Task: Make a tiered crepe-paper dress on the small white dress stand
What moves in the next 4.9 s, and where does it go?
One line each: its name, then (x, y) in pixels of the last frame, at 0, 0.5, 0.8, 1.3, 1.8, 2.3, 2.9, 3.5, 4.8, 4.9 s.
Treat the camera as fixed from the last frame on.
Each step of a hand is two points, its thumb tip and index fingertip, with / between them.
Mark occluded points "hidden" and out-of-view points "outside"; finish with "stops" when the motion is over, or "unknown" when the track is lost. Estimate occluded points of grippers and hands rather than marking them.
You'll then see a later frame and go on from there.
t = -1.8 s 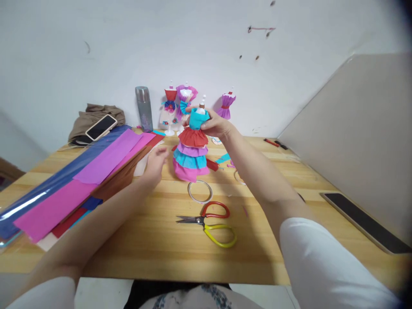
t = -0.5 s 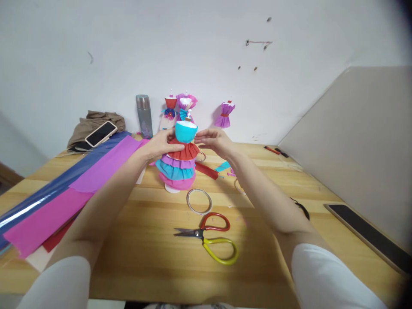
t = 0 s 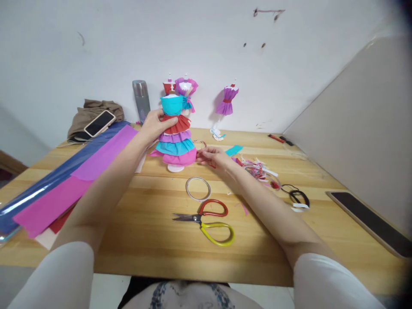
right hand: (197, 153)/(199, 153) (197, 161)/(198, 157) (195, 161)/(194, 156) (197, 156)/(198, 152) (185, 174)/(173, 171) (182, 172)/(172, 166) (184, 169)/(173, 158) (183, 168)/(173, 163) (191, 159)/(182, 149) (196, 154)/(191, 145)

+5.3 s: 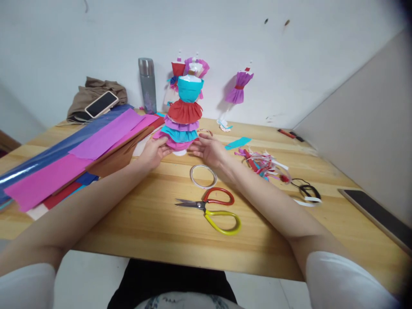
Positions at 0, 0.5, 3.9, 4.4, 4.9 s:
tiered crepe-paper dress on white stand: (184, 116) (183, 117) (181, 102) (178, 79) (173, 72)
scissors with red and yellow handles: (209, 208) (209, 208) (209, 208) (197, 195) (225, 170)
left hand: (172, 138)/(168, 136) (177, 142)/(172, 140) (180, 125)/(172, 131) (170, 113)/(165, 127) (163, 107)/(164, 122)
right hand: (196, 139)/(199, 135) (198, 138)/(196, 137) (222, 197)/(218, 195) (203, 199)/(188, 194) (243, 201)/(204, 173)

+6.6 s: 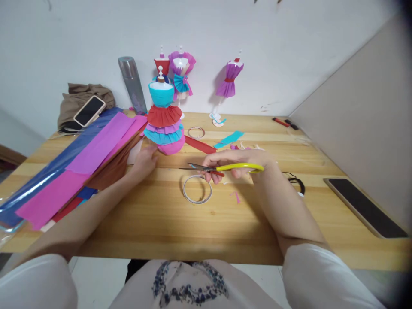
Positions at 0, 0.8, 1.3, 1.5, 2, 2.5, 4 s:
scissors with red and yellow handles: (218, 169) (210, 165) (201, 176) stops
thin roll of white tape: (197, 189) (185, 192) (185, 169) (186, 166) (188, 159) (189, 150) (190, 165)
left hand: (161, 157)/(163, 154) (189, 190)/(191, 187) (185, 163)/(185, 162) (184, 159)/(184, 156) (183, 154)/(183, 162) (178, 153)/(172, 160) (183, 169)/(178, 176)
right hand: (234, 181)/(207, 177) (210, 168)/(209, 167) unknown

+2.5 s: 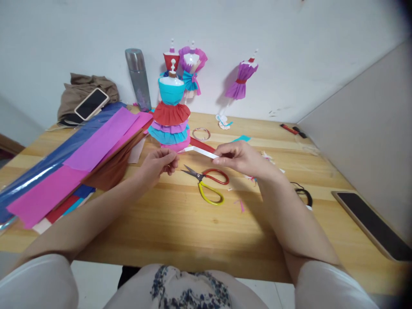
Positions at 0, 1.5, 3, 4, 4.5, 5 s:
scissors with red and yellow handles: (206, 181) (206, 181) (206, 181) (206, 181) (203, 181) (218, 159)
thin roll of white tape: (196, 154) (196, 170) (192, 160) (195, 141) (181, 129) (150, 102)
short strip of white tape: hidden hidden hidden (213, 144) (204, 138) (189, 101)
left hand: (183, 155)/(176, 162) (187, 173)/(181, 180) (190, 165)/(183, 176) (170, 154)/(176, 164) (161, 135)/(166, 146) (126, 121)/(141, 135)
right hand: (210, 161)/(221, 168) (205, 169)/(197, 174) (200, 160)/(197, 165) (222, 141)/(227, 144) (206, 186)/(196, 176) (224, 169)/(203, 149)

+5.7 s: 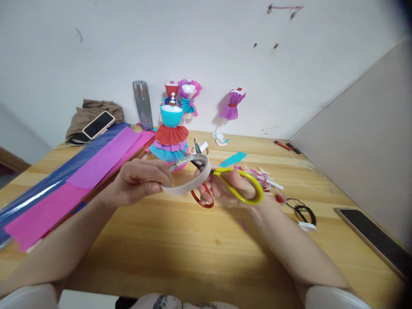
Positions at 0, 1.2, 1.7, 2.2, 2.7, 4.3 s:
scissors with red and yellow handles: (218, 178) (178, 216) (185, 215) stops
thin roll of white tape: (185, 173) (173, 151) (182, 163) (191, 181) (187, 183) (190, 187)
short strip of white tape: (203, 147) (136, 194) hidden hidden hidden hidden
left hand: (165, 190)/(173, 195) (152, 169)/(161, 172) (155, 177)/(169, 179) (185, 187)/(181, 194) (184, 189)/(181, 194) unknown
right hand: (230, 176)/(193, 178) (187, 223)/(176, 217) unknown

